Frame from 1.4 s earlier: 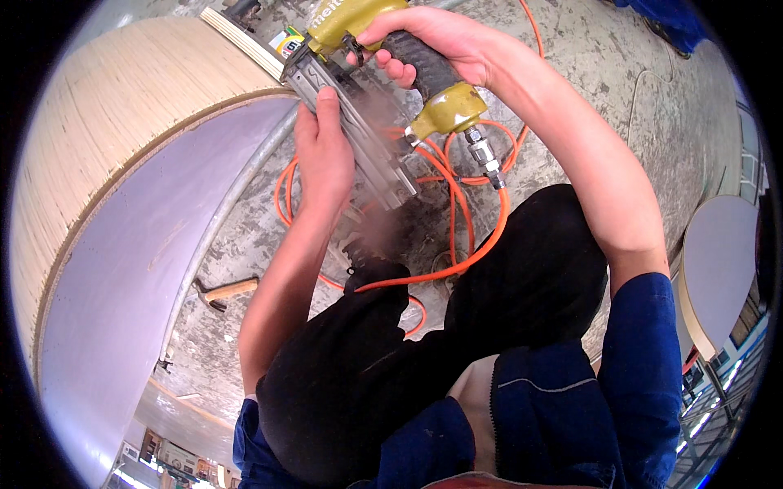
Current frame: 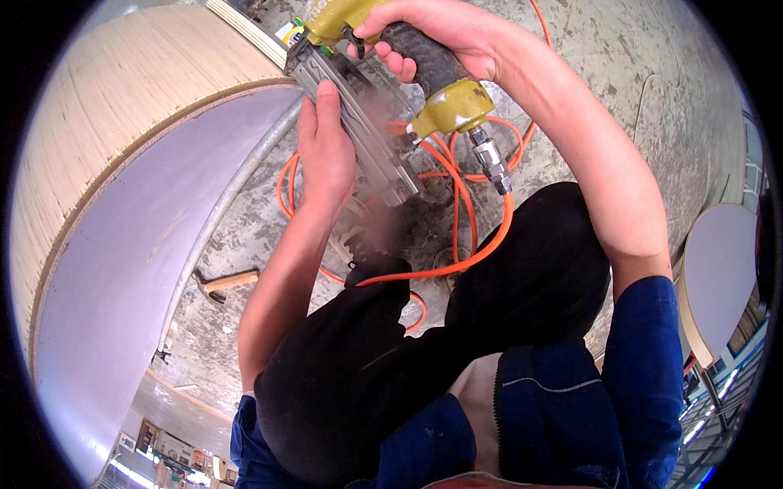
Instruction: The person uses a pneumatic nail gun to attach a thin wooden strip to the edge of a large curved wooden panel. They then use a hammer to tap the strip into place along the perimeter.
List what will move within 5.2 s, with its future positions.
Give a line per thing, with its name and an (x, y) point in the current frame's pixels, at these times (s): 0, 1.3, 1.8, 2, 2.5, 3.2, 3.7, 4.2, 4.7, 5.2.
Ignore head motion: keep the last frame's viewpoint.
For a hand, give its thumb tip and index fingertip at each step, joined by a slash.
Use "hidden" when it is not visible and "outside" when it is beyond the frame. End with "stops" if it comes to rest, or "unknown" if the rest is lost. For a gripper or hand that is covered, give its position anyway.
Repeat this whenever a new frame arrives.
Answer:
yellow pneumatic nail gun: (389, 67) (519, 132) (513, 137) (509, 134) (505, 134) (502, 130) (505, 130) (512, 129) (522, 141) (518, 128)
left hand: (321, 87)/(344, 88) (332, 240)/(328, 232) (322, 270)/(320, 270) (315, 277)/(316, 276) unknown
right hand: (358, 30)/(362, 41) (523, 110)/(519, 117) (523, 120)/(515, 121) (516, 116)/(505, 116) (525, 122)/(509, 117) (520, 118)/(503, 114) (519, 117)/(502, 110) (514, 122)/(502, 120) (530, 143)/(523, 145) (519, 138)/(509, 144)

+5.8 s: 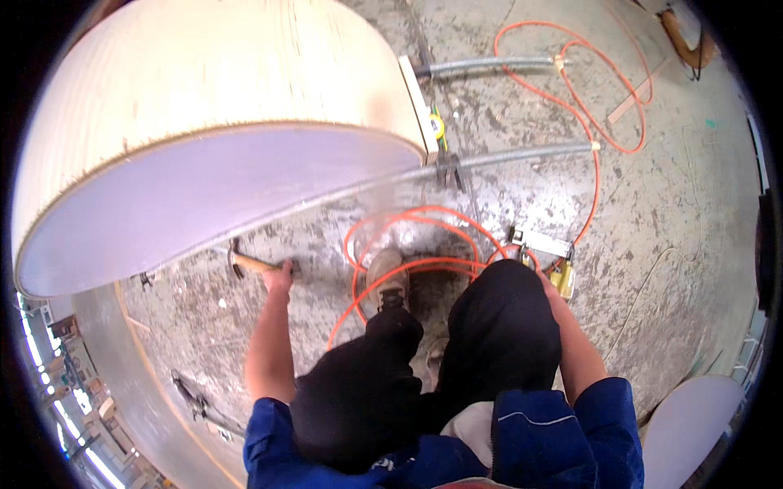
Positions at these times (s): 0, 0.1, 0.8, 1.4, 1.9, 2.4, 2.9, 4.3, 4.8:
claw hammer with wooden handle: (253, 263) (235, 267) (304, 300) (289, 301) (237, 302) (431, 71) (436, 94) (449, 112) (488, 90)
left hand: (286, 260)/(272, 271) (290, 256)/(275, 267) (326, 319)/(313, 313) (339, 328)/(329, 315) (238, 323)/(237, 295) (432, 122)/(448, 55) (410, 103)/(457, 80) (440, 117)/(452, 104) (478, 104)/(491, 92)
right hand: (534, 269)/(522, 275) (535, 265)/(523, 271) (536, 251)/(523, 257) (523, 242)/(504, 254) (538, 290)/(535, 299) unknown

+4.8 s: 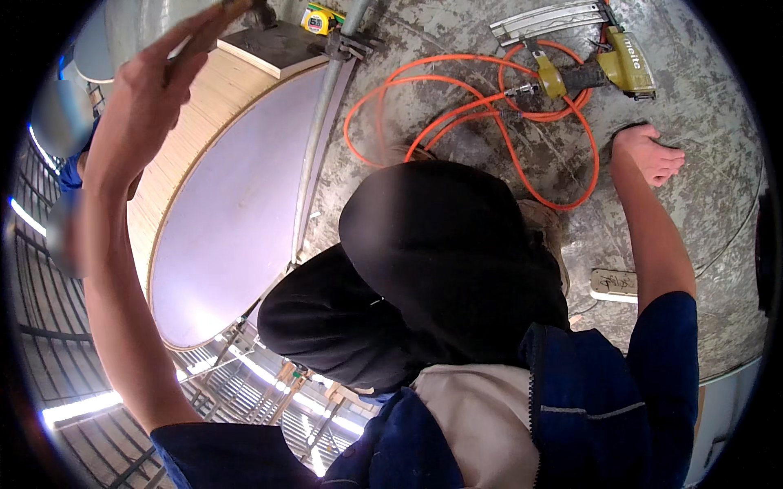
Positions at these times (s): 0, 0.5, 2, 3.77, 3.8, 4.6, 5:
claw hammer with wooden handle: (210, 31) (208, 96) (199, 17) (151, 44) (145, 45) (108, 150) (133, 175)
left hand: (205, 63)/(216, 24) (223, 68)/(236, 39) (197, 49)/(208, 9) (154, 104)/(155, 63) (143, 118)/(142, 75) (129, 184)/(124, 133) (142, 187)/(135, 136)

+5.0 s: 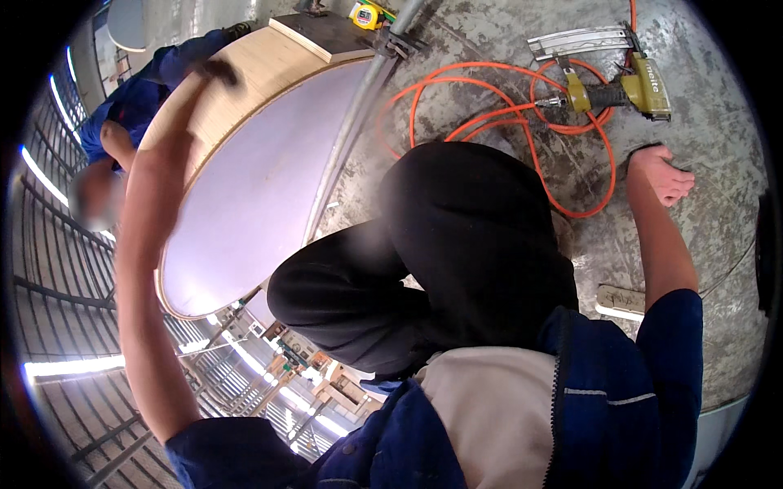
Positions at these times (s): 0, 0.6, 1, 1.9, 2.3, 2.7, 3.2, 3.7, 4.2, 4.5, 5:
claw hammer with wooden handle: (196, 93) (198, 60) (176, 24) (330, 37) (358, 67) (443, 162) (476, 179) (474, 152) (458, 65) (445, 65) (411, 80)
left hand: (201, 107)/(209, 57) (199, 84)/(213, 38) (201, 55)/(210, 12) (310, 46)/(334, 18) (346, 88)/(369, 50) (431, 174)/(444, 151) (474, 200)/(474, 184) (484, 174)/(481, 137) (452, 123)/(450, 102) (456, 124)/(454, 103) (459, 126)/(454, 103)

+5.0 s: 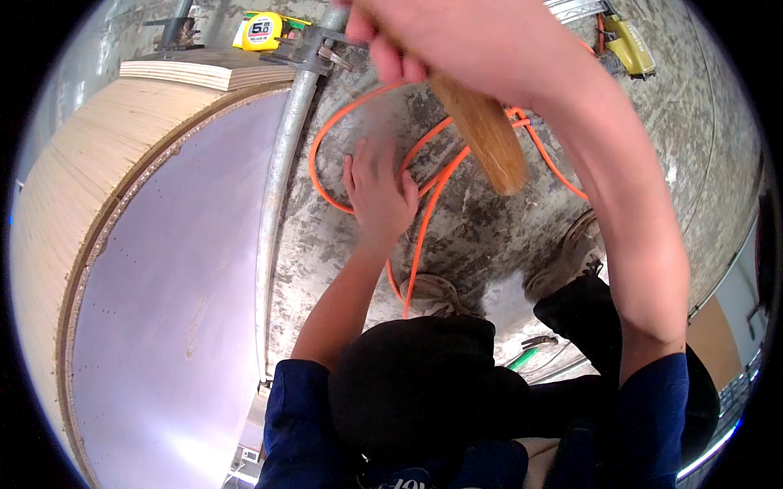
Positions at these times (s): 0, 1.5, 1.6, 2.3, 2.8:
claw hammer with wooden handle: (438, 73) (443, 91) (322, 57) (437, 63) (424, 101)
right hand: outside/(347, 38) outside/(324, 27) (296, 49)/(311, 57) (408, 41)/(422, 83) (397, 89)/(422, 117)

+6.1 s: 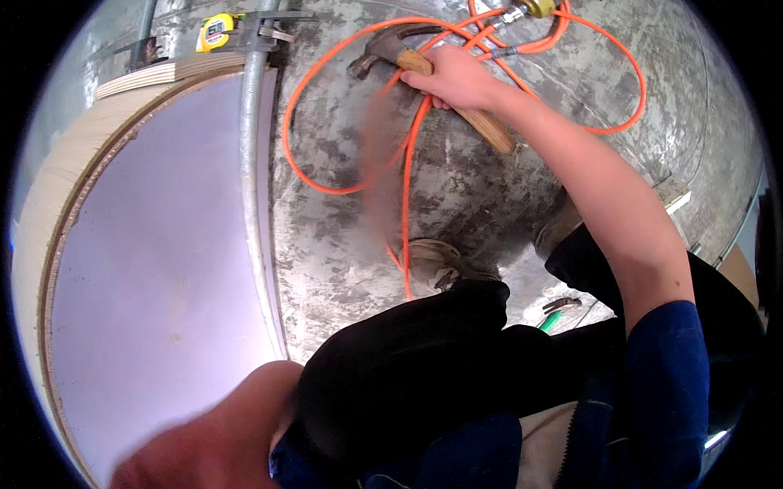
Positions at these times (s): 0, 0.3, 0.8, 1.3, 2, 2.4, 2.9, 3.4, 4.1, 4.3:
claw hammer with wooden handle: (423, 73) (421, 78) (424, 82) (420, 81) (340, 2) outside (368, 28) (484, 123) (404, 150) (403, 160)
right hand: (404, 78)/(421, 86) (398, 83)/(413, 87) (406, 85)/(422, 87) (404, 88)/(421, 86) outside outside/(291, 12) (328, 48)/(365, 60) (467, 136)/(481, 138) (457, 217)/(464, 195) (592, 130)/(577, 88)

